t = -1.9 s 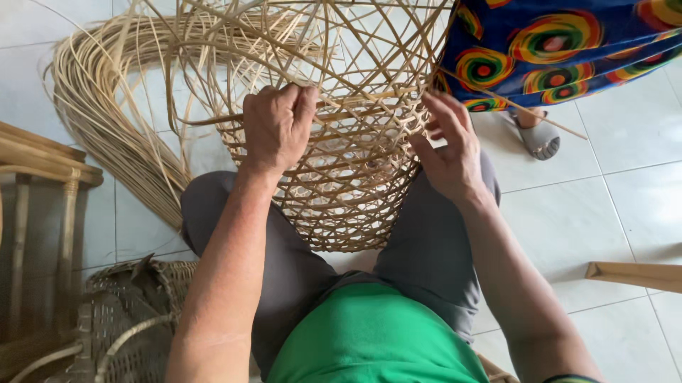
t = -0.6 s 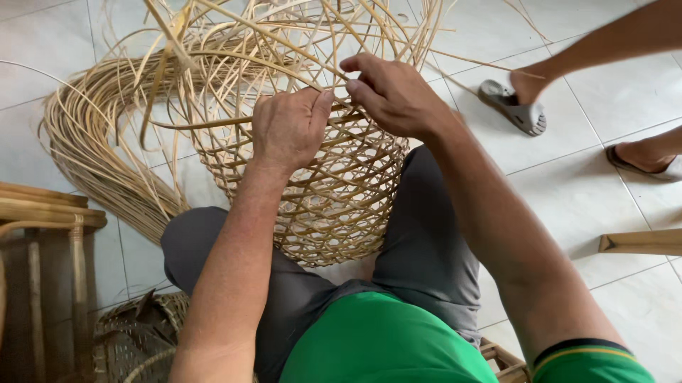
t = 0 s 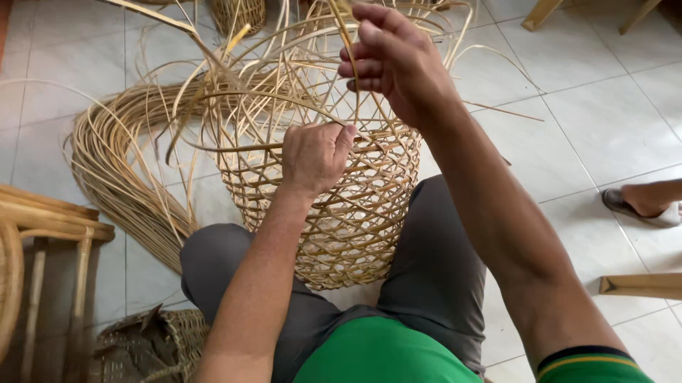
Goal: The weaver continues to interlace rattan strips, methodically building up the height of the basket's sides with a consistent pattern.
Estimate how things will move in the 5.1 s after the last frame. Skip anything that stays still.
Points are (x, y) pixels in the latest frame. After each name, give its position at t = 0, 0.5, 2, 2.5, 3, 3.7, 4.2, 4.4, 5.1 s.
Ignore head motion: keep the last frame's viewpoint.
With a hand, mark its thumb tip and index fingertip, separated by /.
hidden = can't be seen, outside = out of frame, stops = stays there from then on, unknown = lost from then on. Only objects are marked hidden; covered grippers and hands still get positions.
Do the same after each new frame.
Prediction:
thin pale rattan strip: (354, 69) (372, 49) hidden (345, 28) (290, 64) (284, 78) (392, 78) (459, 52) (459, 47)
right hand: (365, 34)/(351, 16) (410, 11)/(403, 6) unknown

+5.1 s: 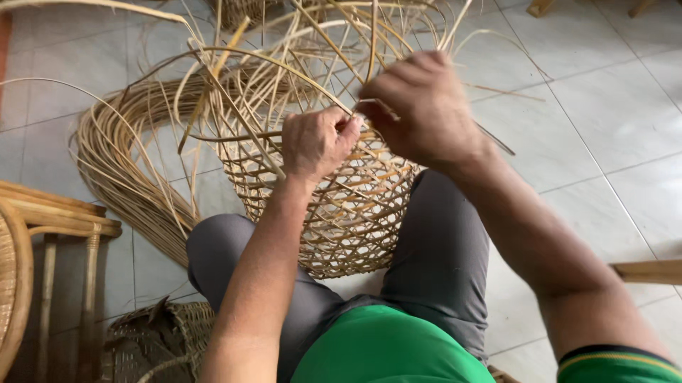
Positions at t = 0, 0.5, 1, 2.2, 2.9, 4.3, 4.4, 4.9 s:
thin pale rattan strip: (453, 32) (458, 61) (501, 85) (477, 75) (467, 94) (468, 95) (468, 93) (474, 84)
long golden rattan strip: (211, 139) (219, 142) (220, 143) (223, 136) (219, 151) (192, 166) (191, 164) (184, 179)
left hand: (357, 125)/(343, 136) (340, 134)/(339, 138) (345, 133)/(345, 127) (340, 134)/(349, 125) (338, 145)/(347, 119) (328, 148)/(341, 128) (326, 151)/(344, 127) (326, 148)/(323, 140)
right hand: (357, 106)/(366, 106) (352, 117)/(354, 116) (360, 119)/(355, 116) (357, 119)/(347, 122) (349, 164)/(353, 130) (361, 134)/(346, 134) (362, 133)/(342, 132) (354, 134)/(343, 136)

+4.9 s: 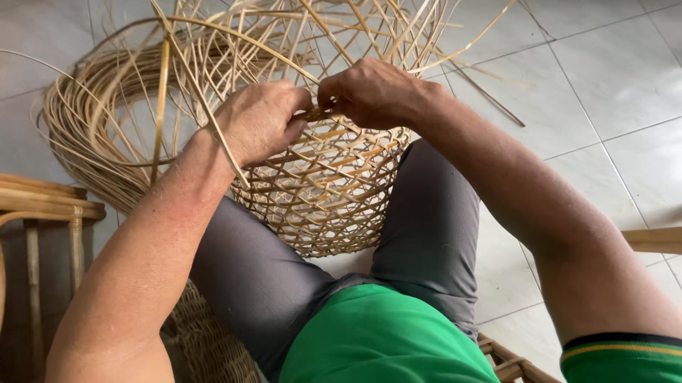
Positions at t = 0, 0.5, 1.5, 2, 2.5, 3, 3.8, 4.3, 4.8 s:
thin pale rattan strip: (467, 46) (467, 49) (476, 42) (477, 47) (474, 52) (489, 44) (461, 30) (456, 35) (476, 38)
long golden rattan strip: (144, 164) (153, 152) (153, 152) (152, 148) (156, 146) (151, 148) (151, 139) (156, 147) (185, 93)
left hand: (303, 123)/(300, 114) (315, 129)/(320, 109) (327, 112)/(319, 117) (316, 109)/(304, 116) (313, 108)/(302, 120) (315, 108)/(310, 113) (321, 114)/(308, 116) (304, 121)/(308, 107) (214, 107)/(158, 98)
right hand: (334, 107)/(322, 109) (343, 102)/(325, 118) (344, 105)/(317, 109) (346, 96)/(316, 97) (349, 101)/(340, 91) (345, 83)/(327, 84) (327, 105)/(324, 111) (321, 112)/(323, 114) (319, 106)/(327, 113)

